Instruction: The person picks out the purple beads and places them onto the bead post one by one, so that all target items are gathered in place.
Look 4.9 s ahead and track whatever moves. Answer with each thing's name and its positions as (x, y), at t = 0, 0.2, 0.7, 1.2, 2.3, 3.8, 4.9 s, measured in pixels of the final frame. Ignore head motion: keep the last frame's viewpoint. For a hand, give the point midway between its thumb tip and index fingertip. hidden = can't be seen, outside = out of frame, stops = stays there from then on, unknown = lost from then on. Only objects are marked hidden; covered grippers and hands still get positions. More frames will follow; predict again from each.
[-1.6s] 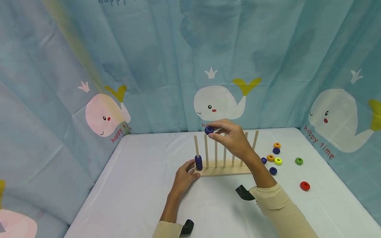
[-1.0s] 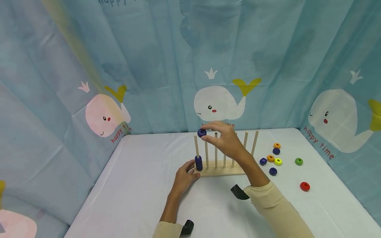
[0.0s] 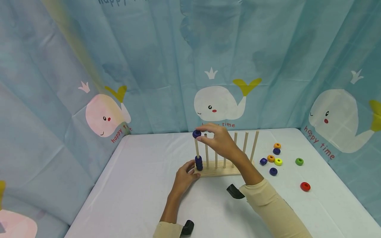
purple bead: (196, 134) (196, 134) (198, 155) stops
right hand: (193, 135) (192, 135) (193, 136) (198, 136) (219, 134) (254, 136) (271, 136)

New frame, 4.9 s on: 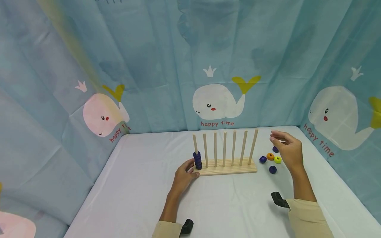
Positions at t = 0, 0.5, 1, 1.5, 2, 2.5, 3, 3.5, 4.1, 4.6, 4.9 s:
purple bead: (273, 169) (273, 169) (273, 169) (273, 169) (273, 169) (273, 169) (273, 169) (271, 164) (270, 153) (269, 146) (268, 144)
right hand: (270, 135) (272, 141) (270, 148) (270, 155) (269, 162) (270, 165) (270, 169) (268, 164) (267, 152) (267, 145) (266, 143)

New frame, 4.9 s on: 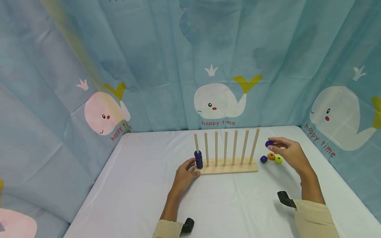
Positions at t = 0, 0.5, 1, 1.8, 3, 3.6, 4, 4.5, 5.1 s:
purple bead: (269, 143) (268, 141) (268, 138) (265, 135) (262, 128) (251, 125) (242, 125) (230, 128) (218, 130)
right hand: (267, 142) (267, 140) (266, 137) (263, 135) (260, 127) (249, 126) (239, 126) (227, 129) (214, 130)

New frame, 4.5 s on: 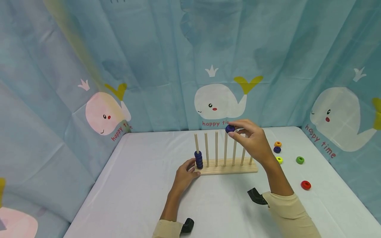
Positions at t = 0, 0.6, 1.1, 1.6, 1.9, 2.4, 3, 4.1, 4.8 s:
purple bead: (230, 129) (218, 130) (210, 131) (203, 133) (199, 134) (199, 133) (196, 132) (198, 150) (198, 150)
right hand: (227, 130) (214, 131) (206, 132) (199, 133) (196, 134) (195, 134) (193, 133) (202, 131) (221, 130)

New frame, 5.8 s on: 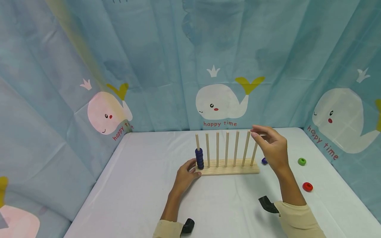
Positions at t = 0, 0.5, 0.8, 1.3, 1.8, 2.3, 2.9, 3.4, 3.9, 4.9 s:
right hand: (251, 132) (260, 131) (265, 130) (275, 131) (277, 136) (278, 141) (277, 145) (277, 147) (277, 148) (277, 150)

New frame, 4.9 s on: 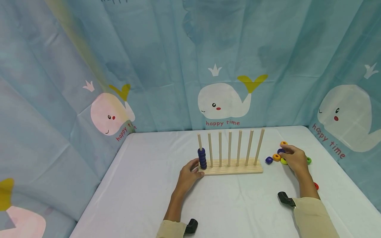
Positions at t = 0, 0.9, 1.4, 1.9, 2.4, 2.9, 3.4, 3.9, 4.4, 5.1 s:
purple bead: (281, 151) (278, 143) (277, 137) (275, 132) (275, 128) (273, 127) (270, 127) (260, 126) (246, 126) (230, 127)
right hand: (281, 150) (278, 141) (277, 134) (275, 130) (274, 127) (272, 127) (270, 127) (260, 127) (245, 127) (229, 127)

